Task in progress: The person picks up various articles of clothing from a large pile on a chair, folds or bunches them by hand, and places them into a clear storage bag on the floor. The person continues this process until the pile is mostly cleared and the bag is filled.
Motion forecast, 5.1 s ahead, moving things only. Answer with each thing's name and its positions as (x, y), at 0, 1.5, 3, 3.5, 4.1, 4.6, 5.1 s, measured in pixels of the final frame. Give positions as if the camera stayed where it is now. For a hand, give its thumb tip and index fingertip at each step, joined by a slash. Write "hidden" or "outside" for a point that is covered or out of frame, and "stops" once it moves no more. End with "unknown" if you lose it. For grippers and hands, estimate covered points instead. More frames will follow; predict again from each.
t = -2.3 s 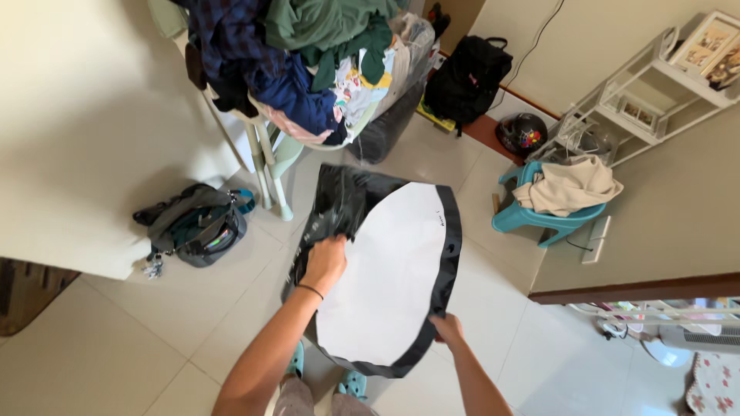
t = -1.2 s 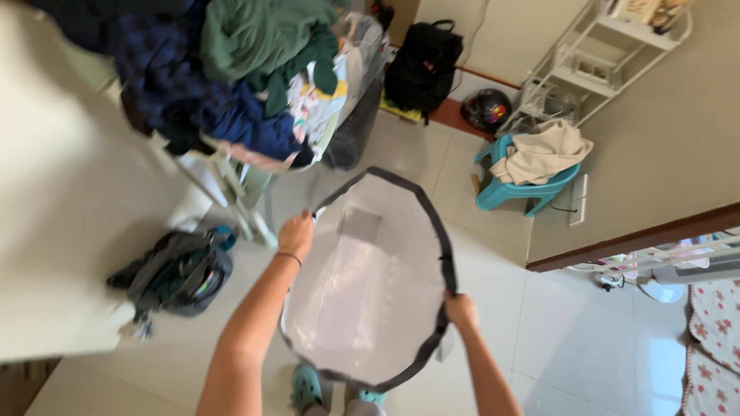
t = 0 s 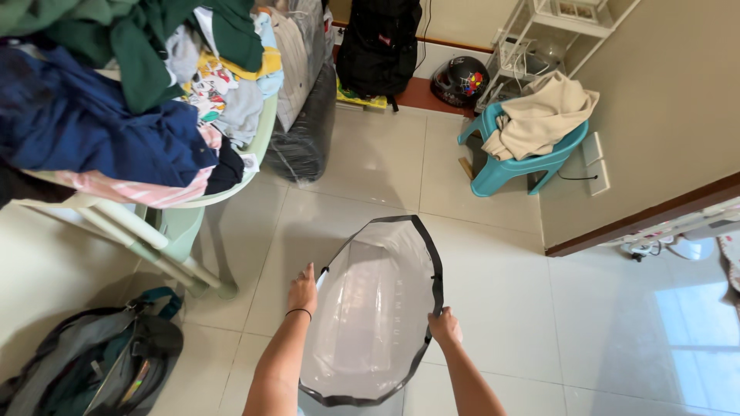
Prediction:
small black garment: hidden outside (523, 279) (599, 375) (523, 381) stops
right hand: (427, 311)/(441, 308) outside (642, 267)/(618, 248) (646, 322)/(663, 323) outside outside outside

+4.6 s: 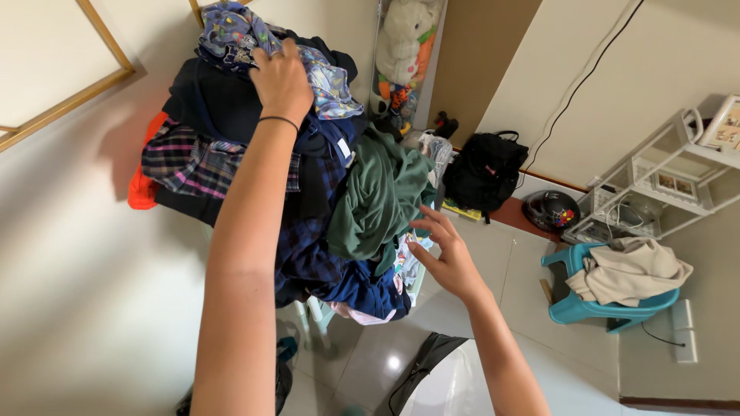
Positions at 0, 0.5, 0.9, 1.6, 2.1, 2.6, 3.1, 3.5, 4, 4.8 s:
light blue patterned garment: (283, 64) (326, 38) outside outside outside outside stops
navy lace bra: (324, 136) (324, 136) (324, 136) (324, 136) (324, 136) (324, 136) (324, 136) (270, 83) (293, 71) (551, 362)
left hand: (298, 78)/(289, 52) (343, 7)/(337, 5) (594, 97)/(635, 97) (567, 395)/(569, 394) outside (541, 378)/(541, 373) (371, 210)/(368, 197) (292, 83)/(274, 78) (304, 44)/(289, 27) (533, 323)/(538, 315)
right hand: (409, 246)/(410, 224) (419, 236)/(419, 217) (494, 238)/(564, 209) outside outside (588, 400)/(614, 386) (440, 280)/(454, 246) (387, 246)/(395, 214) (406, 245)/(412, 216) (564, 377)/(574, 347)

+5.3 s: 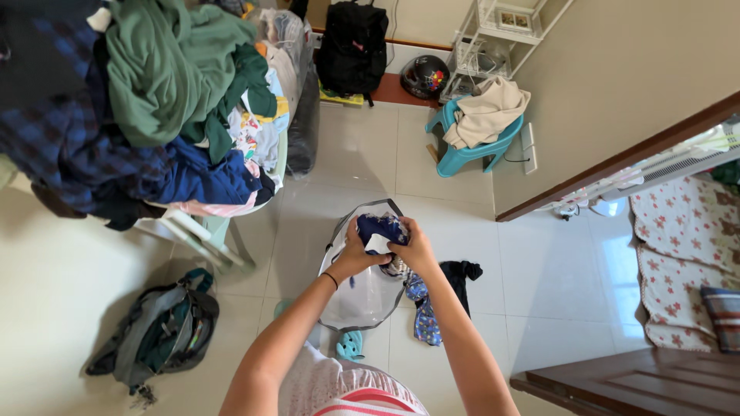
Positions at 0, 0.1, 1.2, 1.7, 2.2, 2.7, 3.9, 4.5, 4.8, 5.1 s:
navy lace bra: (379, 233) (378, 236) (368, 270) (333, 280) stops
large dark navy garment: outside outside outside outside outside outside (334, 182) (338, 190) (367, 180) (380, 193)
left hand: (388, 260)/(355, 217) (385, 259)/(351, 220) (324, 266)/(325, 259) (198, 131)/(198, 122) outside outside (264, 161)/(283, 159) (317, 197)/(308, 164) (337, 203)/(339, 181) (356, 216)/(353, 198)
right hand: (390, 246)/(401, 220) (388, 248)/(400, 221) (370, 239)/(370, 243) (303, 159)/(303, 155) (196, 112)/(189, 104) (201, 98)/(197, 85) (329, 132)/(335, 122) (358, 135)/(340, 141) (377, 147)/(376, 130) (394, 174)/(395, 152)

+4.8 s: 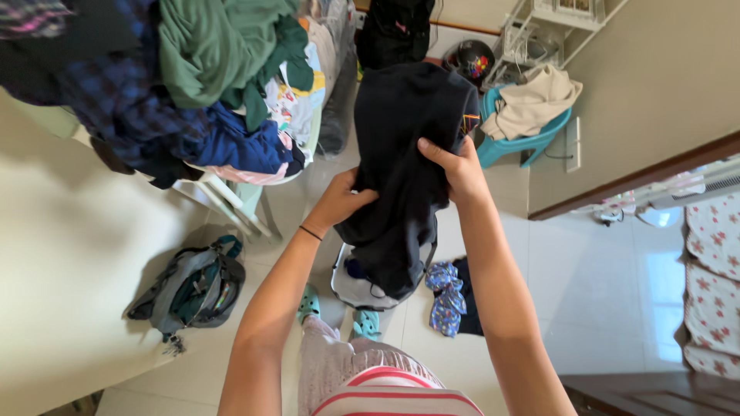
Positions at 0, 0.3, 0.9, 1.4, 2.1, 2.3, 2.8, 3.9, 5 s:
large dark navy garment: (405, 173) (415, 187) (390, 221) (372, 272) stops
pink and gray plaid garment: (32, 16) hidden hidden hidden outside outside (190, 56) (395, 230) (362, 241)
left hand: (374, 195)/(379, 173) (390, 209)/(389, 190) (394, 236)/(389, 234) (361, 199)/(358, 201) (91, 19)/outside outside outside (390, 225)/(386, 211) (272, 109)/(271, 105)
right hand: (423, 144)/(423, 126) (436, 172)/(439, 149) (409, 210)/(412, 203) (398, 204)/(397, 201) (204, 81)/(197, 71) (187, 71)/(179, 60) (222, 61)/outside (406, 218)/(407, 211) (282, 107)/(278, 92)

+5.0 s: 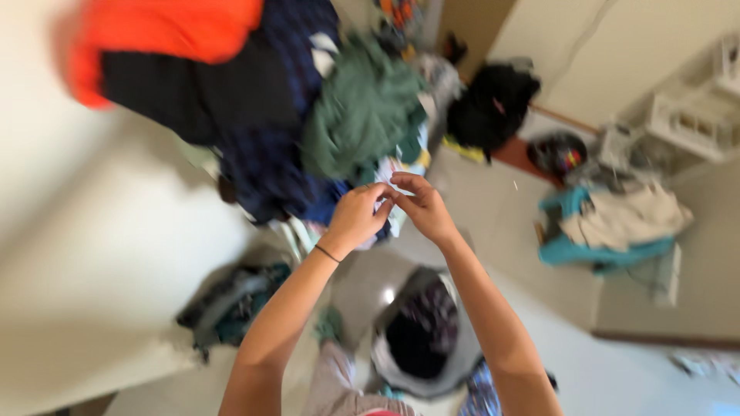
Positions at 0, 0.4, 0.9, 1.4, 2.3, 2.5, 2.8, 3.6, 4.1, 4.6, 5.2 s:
bright orange garment: (162, 29) (162, 29) outside outside outside (312, 46) (407, 181) (441, 300) (417, 332) (397, 339) (397, 339)
black buttoned garment: (202, 92) (202, 92) (202, 92) (202, 92) (202, 92) (202, 92) (202, 92) (202, 92) (202, 92) (202, 92) (186, 42)
left hand: (392, 202)/(392, 197) (243, 73)/(233, 51) (212, 57)/(209, 39) (215, 55)/outside outside outside (372, 149)/(386, 131) (461, 314)/(452, 289) (448, 351)/(442, 337) (357, 193)/(355, 186) (235, 67)/(214, 60)
right hand: (396, 195)/(395, 179) (274, 107)/(271, 84) (246, 61)/(241, 42) outside (242, 0)/outside (333, 75)/(350, 42) (435, 177)/(440, 164) (462, 304)/(466, 299) (438, 341)/(438, 338) (378, 241)/(375, 228) (266, 137)/(271, 92)

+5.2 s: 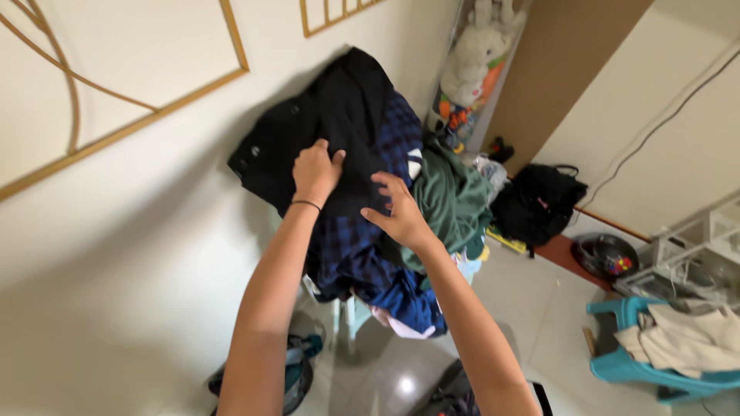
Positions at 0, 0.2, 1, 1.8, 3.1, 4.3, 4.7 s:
black buttoned garment: (318, 133) (325, 136) (348, 132) (588, 233) outside outside outside
left hand: (344, 152)/(326, 145) (364, 144)/(355, 147) (308, 138)/(294, 131) (649, 277)/(648, 135) outside/(560, 401) (461, 382)/(463, 363) (414, 304)/(417, 288)
right hand: (365, 213)/(375, 176) (350, 199)/(382, 141) (383, 151)/(372, 139) (601, 202)/(612, 187) (573, 411)/(560, 406) (466, 356)/(460, 350) (426, 289)/(422, 276)

